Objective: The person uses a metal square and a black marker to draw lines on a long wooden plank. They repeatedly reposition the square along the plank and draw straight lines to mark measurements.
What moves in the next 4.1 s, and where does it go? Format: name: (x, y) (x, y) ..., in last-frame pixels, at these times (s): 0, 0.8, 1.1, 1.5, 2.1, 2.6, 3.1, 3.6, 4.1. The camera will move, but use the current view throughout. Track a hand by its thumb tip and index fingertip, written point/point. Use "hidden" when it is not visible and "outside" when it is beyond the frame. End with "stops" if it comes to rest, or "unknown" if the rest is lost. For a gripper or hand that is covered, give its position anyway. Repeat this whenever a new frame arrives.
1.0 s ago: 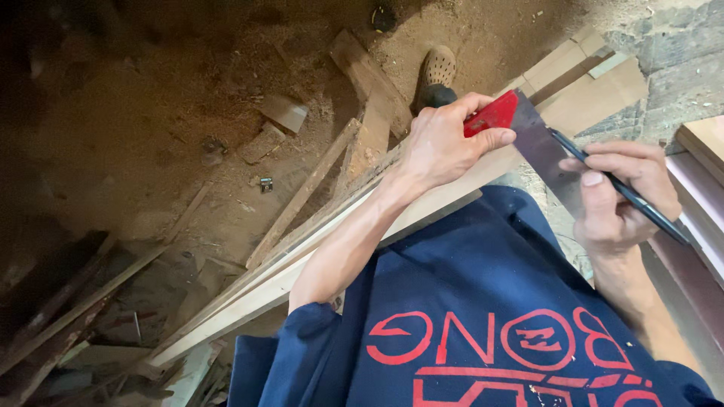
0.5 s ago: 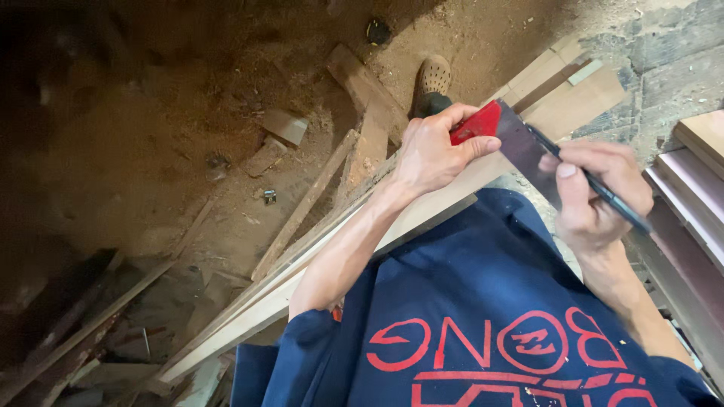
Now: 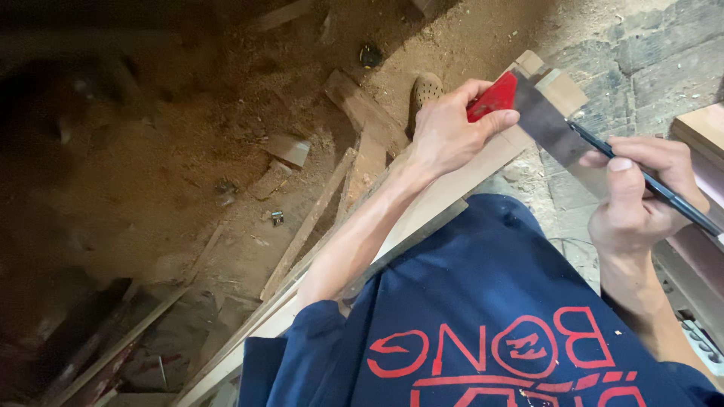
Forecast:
metal try square with red handle: (532, 113) (524, 113) (522, 111) (536, 122) (324, 241) (294, 303) (288, 296) (289, 286) (308, 288)
black marker pen: (647, 181) (624, 161) (607, 154) (674, 180) (346, 234) (298, 300) (291, 294) (292, 283) (309, 285)
long pale wooden plank: (407, 226) (407, 226) (407, 226) (407, 226) (407, 226) (267, 304) (253, 304) (255, 305) (267, 316)
left hand: (519, 118)/(496, 90) (513, 117)/(491, 95) (514, 117)/(490, 94) (516, 121)/(491, 93) (256, 300)/(255, 277) (233, 335)/(257, 340) (239, 326)/(257, 330) (244, 334)/(259, 333) (262, 341)/(269, 335)
right hand: (626, 157)/(620, 155) (603, 137)/(600, 136) (589, 130)/(584, 128) (650, 164)/(639, 168) (348, 253)/(364, 234) (306, 312)/(298, 289) (304, 305)/(296, 286) (304, 295)/(295, 274) (317, 295)/(315, 276)

